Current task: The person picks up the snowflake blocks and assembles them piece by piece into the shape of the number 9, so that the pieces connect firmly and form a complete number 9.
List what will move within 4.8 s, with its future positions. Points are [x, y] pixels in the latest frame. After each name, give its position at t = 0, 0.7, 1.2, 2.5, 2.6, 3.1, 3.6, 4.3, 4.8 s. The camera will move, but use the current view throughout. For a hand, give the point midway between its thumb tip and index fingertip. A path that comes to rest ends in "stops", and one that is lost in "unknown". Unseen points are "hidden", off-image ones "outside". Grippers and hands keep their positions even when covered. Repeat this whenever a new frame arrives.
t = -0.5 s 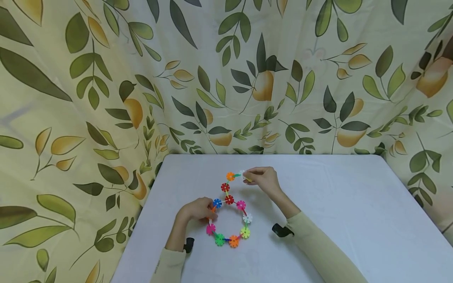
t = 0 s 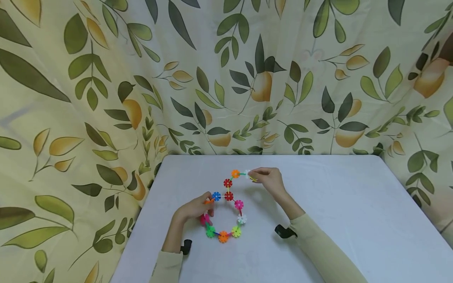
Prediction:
colorful snowflake block number 9: [229, 197] [232, 193] [234, 183] [247, 170] [248, 171] [251, 174] [255, 175] [259, 179] [261, 182]
left hand: [223, 204] [220, 205] [216, 190] [224, 162] [225, 160] [231, 156] [238, 155] [248, 152] [253, 156]
right hand: [257, 173] [264, 172] [272, 174] [278, 182] [277, 184] [277, 188] [278, 192] stops

